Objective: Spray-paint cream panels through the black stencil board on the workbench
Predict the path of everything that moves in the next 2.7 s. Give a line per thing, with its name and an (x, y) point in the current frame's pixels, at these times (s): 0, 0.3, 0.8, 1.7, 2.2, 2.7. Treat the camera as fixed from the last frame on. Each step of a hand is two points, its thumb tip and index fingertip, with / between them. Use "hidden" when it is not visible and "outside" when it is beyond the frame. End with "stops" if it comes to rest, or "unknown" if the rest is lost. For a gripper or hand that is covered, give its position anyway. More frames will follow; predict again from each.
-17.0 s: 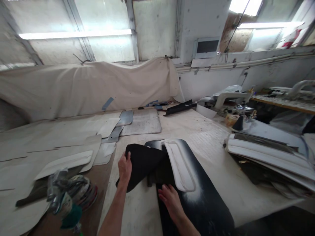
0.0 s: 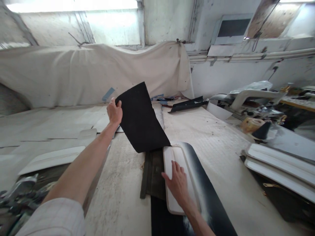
black stencil board: (152, 130) (151, 132) (156, 144) (161, 210) (162, 226) (162, 226)
cream panel with olive fabric: (172, 180) (173, 180) (180, 183) (178, 184) (182, 196) (182, 196)
left hand: (120, 101)/(118, 99) (117, 104)/(115, 102) (123, 134)/(126, 131) outside unknown
right hand: (170, 174)/(173, 163) (171, 180)/(168, 168) (191, 181)/(186, 176) (172, 186)/(168, 184) (203, 195)/(195, 177) unknown

